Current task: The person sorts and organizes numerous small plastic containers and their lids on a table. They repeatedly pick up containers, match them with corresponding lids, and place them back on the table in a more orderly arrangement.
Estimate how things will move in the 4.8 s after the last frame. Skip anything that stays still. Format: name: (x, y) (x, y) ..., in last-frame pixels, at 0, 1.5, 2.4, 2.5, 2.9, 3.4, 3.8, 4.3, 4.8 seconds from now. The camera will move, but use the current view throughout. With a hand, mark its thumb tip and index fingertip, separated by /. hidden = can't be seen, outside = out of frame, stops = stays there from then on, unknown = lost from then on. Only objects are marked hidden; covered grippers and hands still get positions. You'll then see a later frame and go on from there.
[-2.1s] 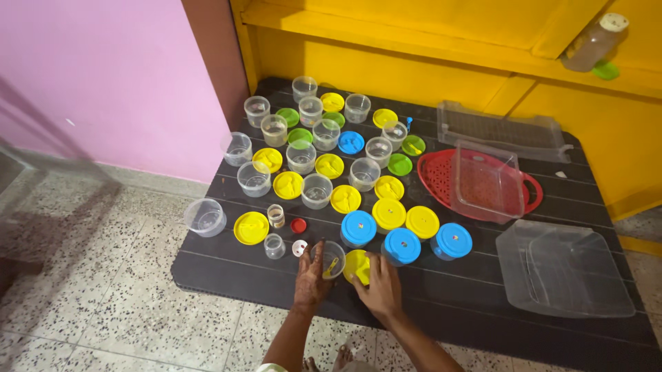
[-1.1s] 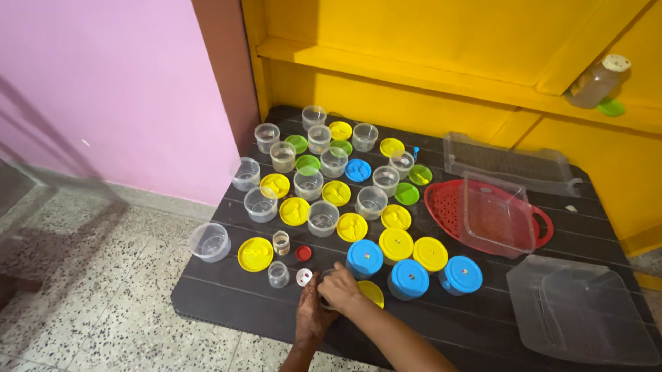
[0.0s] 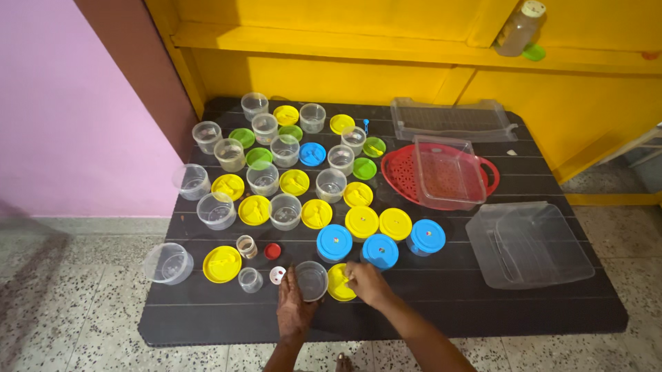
blue plastic lid: (381, 251) (381, 251) (381, 251) (381, 251) (381, 251) (381, 246) (387, 248) (398, 238) (406, 223)
clear round container: (379, 265) hidden hidden hidden hidden hidden hidden (400, 247) (400, 225)
left hand: (323, 302)/(289, 266) (336, 258)/(323, 231) (372, 259)/(361, 234) (372, 261)/(362, 237) (371, 266)/(359, 243) (371, 266)/(360, 244) (375, 268)/(364, 245) (393, 252)/(386, 224) (393, 235)/(401, 205)
right hand: (346, 284)/(348, 274) (339, 261)/(353, 229) (379, 262)/(396, 231) (379, 265)/(395, 233) (378, 269)/(388, 239) (379, 266)/(390, 242) (383, 268)/(396, 242) (390, 251)/(410, 226) (395, 237)/(406, 198)

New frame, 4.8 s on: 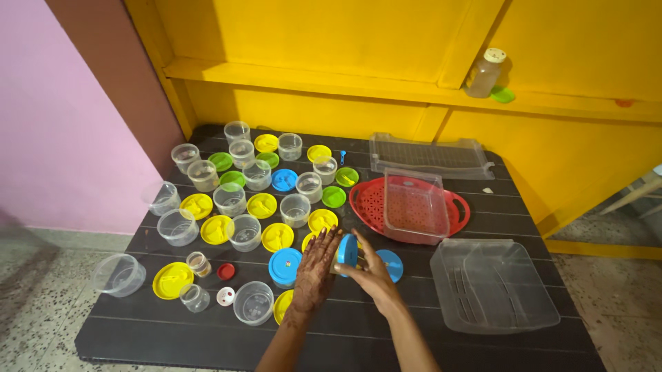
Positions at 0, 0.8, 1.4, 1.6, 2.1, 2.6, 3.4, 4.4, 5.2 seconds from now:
blue plastic lid: (348, 254) (369, 249) (357, 246) (360, 236) (361, 235) (363, 239) (363, 240) (353, 281) (358, 308)
clear round container: (336, 255) (356, 246) (346, 245) (349, 238) (350, 235) (352, 240) (350, 242) (331, 271) (330, 291)
left hand: (334, 267)/(340, 234) (350, 264)/(357, 223) (349, 258)/(347, 218) (346, 251)/(348, 213) (345, 247)/(346, 212) (351, 256)/(350, 213) (348, 258)/(347, 220) (342, 288)/(315, 246) (334, 307)/(315, 268)
right hand: (336, 269)/(355, 230) (356, 268)/(375, 228) (351, 273)/(358, 222) (351, 256)/(375, 207) (350, 257)/(365, 216) (353, 264)/(362, 218) (349, 256)/(372, 218) (346, 301)/(360, 266) (350, 332)/(370, 296)

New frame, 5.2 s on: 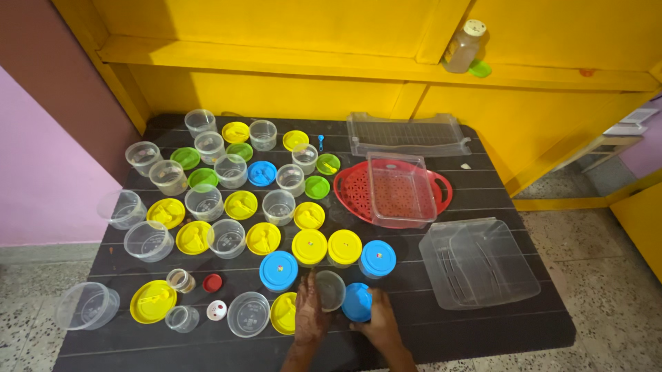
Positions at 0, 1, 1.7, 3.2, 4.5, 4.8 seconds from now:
yellow plastic lid: (309, 246) (309, 246) (309, 246) (310, 229) (316, 218) (319, 219)
clear round container: (309, 262) hidden hidden (301, 237) (310, 218) (311, 220)
left hand: (333, 305)/(311, 269) (343, 254)/(326, 226) (335, 230)/(318, 206) (300, 247)/(290, 214) (312, 231)/(315, 197) (315, 235)/(316, 197)
right hand: (352, 327)/(368, 288) (350, 252)/(369, 225) (343, 240)/(357, 209) (310, 253)/(311, 211) (311, 239)/(328, 195) (316, 241)/(323, 198)

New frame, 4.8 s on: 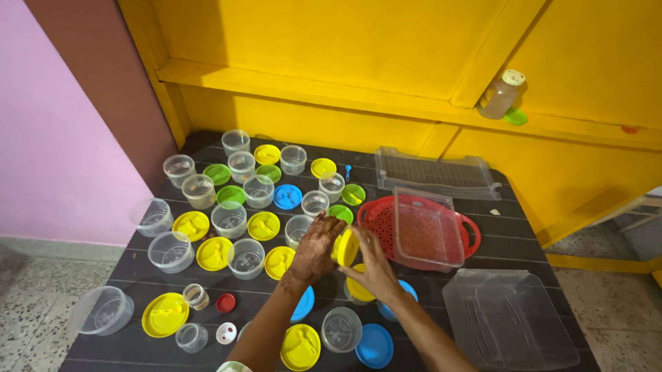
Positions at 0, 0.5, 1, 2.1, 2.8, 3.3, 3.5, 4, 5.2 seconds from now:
yellow plastic lid: (349, 247) (347, 250) (343, 262) (348, 235) (356, 245) (359, 266) (358, 273) (353, 279) (353, 279)
clear round container: (337, 247) (337, 250) (333, 262) (336, 236) (338, 244) (337, 257) (336, 267) (327, 273) (324, 276)
yellow plastic lid: (360, 286) (360, 286) (395, 277) (405, 276) stops
container with blue lid: (399, 299) (399, 299) (424, 304) (435, 303) stops
left hand: (339, 262)/(345, 224) (336, 255)/(340, 227) (334, 269)/(337, 239) (338, 251)/(339, 214) (339, 263)/(335, 221) (335, 274)/(324, 237) (338, 280)/(322, 244) (327, 296)/(317, 248) (326, 299)/(321, 252)
right hand: (340, 269)/(352, 226) (335, 257)/(350, 234) (341, 260)/(350, 250) (337, 255)/(352, 218) (345, 263)/(354, 225) (348, 279)/(368, 251) (345, 286)/(366, 264) (355, 270)/(348, 256) (327, 269)/(329, 264)

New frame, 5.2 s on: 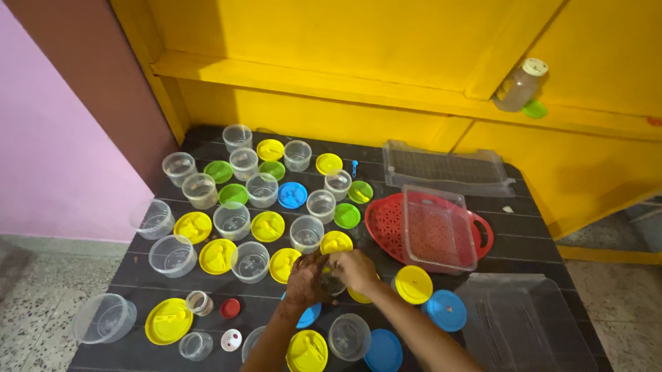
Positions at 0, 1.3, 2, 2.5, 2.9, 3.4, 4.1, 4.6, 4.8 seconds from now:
yellow plastic lid: (414, 284) (414, 284) (414, 284) (416, 283) (419, 272) (385, 261) (355, 259) (362, 267) (365, 262)
clear round container: (407, 297) hidden hidden hidden (403, 278) (369, 258) (340, 256) (349, 261) (352, 259)
left hand: (333, 304)/(328, 255) (363, 249)/(353, 221) (403, 271)/(395, 245) (396, 297)/(391, 268) (393, 284)/(383, 252) (363, 272)/(359, 232) (338, 273)/(333, 230) (345, 274)/(343, 233) (347, 269)/(349, 231)
right hand: (335, 273)/(337, 268) (367, 260)/(384, 229) (408, 289)/(432, 259) (403, 301)/(418, 267) (404, 283)/(438, 255) (366, 272)/(402, 232) (338, 281)/(357, 237) (344, 276)/(373, 234) (352, 274)/(369, 240)

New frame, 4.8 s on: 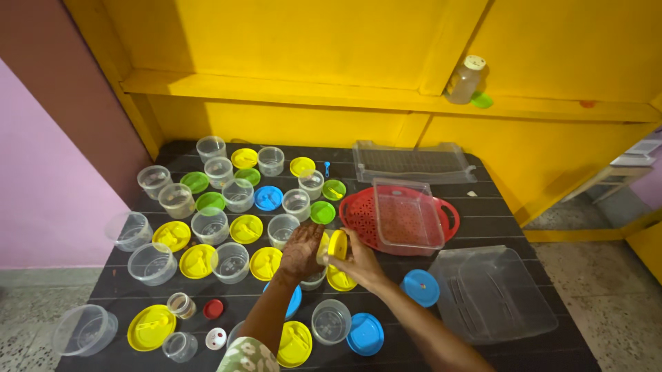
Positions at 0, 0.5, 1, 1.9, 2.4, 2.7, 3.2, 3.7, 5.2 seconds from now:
yellow plastic lid: (337, 248) (335, 253) (345, 254) (374, 269) stops
clear round container: (326, 247) (324, 250) (321, 245) (328, 247) (329, 252) (325, 240) (337, 229) (345, 234) (349, 246)
small yellow spoon: hidden hidden hidden (326, 247) (331, 244) (333, 241) (364, 247) (361, 252) hidden
left hand: (324, 260)/(322, 223) (324, 267)/(322, 226) (320, 268)/(311, 223) (327, 269)/(319, 223) (329, 275)/(325, 229) (327, 259)/(311, 217) (344, 249)/(325, 211) (355, 254)/(330, 220) (345, 246)/(334, 218)
right hand: (326, 260)/(341, 229) (330, 279)/(335, 234) (337, 270)/(350, 236) (341, 256)/(336, 248) (332, 262)/(326, 252) (340, 247)/(340, 241) (368, 252)/(368, 253) (362, 257)/(365, 255) (367, 266)/(368, 262)

